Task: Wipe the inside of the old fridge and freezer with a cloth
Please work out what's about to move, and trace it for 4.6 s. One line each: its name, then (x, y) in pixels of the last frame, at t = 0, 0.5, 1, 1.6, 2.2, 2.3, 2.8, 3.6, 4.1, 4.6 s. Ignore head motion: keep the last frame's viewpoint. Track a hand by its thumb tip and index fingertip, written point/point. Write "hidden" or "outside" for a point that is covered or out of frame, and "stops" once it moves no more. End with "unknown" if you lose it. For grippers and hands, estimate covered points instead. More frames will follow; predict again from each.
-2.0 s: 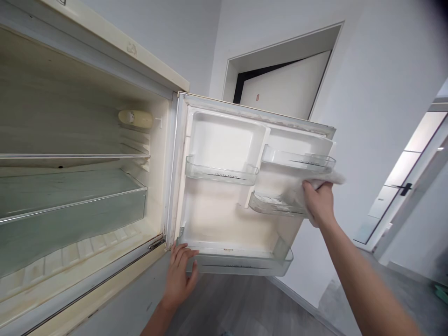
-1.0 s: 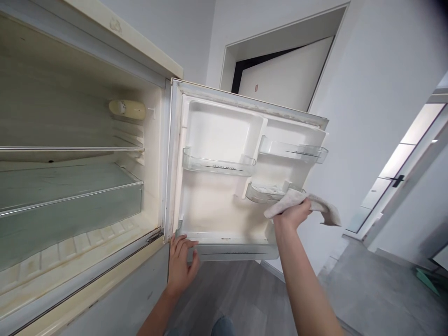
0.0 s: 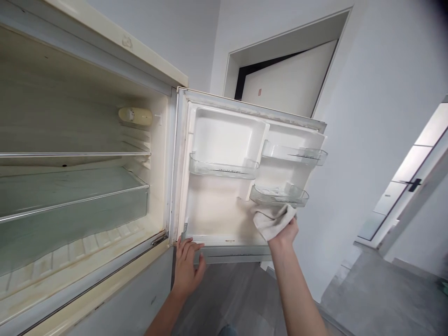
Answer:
white cleaning cloth: (273, 220) (277, 211) (260, 212) (239, 214) (240, 196) (226, 191) (201, 187) (209, 201) (211, 229) (215, 195)
right hand: (286, 210)/(282, 205) (293, 201)/(286, 190) unknown

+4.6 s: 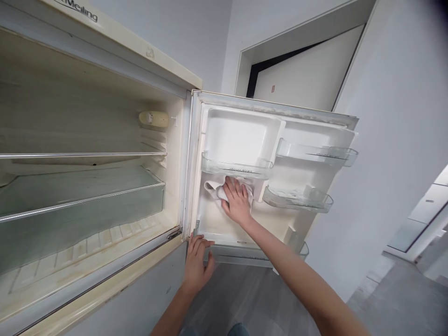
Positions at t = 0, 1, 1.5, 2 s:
white cleaning cloth: (228, 193) (247, 222) (271, 216) (276, 219)
right hand: (224, 200)/(222, 184) (261, 227)/(248, 219) (288, 222)/(274, 213) (286, 219)/(283, 213)

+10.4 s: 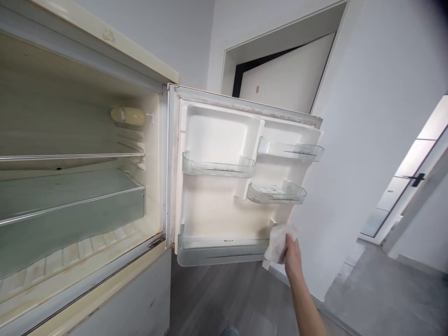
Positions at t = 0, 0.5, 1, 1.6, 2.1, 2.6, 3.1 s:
white cleaning cloth: (279, 243) (278, 245) (250, 246) (200, 246) (257, 252) (280, 255) (244, 256)
right hand: (291, 235)/(289, 232) (282, 241)/(291, 240) (236, 245)/(250, 238) (184, 265)/(184, 254) (243, 260)/(245, 257) (286, 243)/(272, 231) (251, 247)/(238, 238)

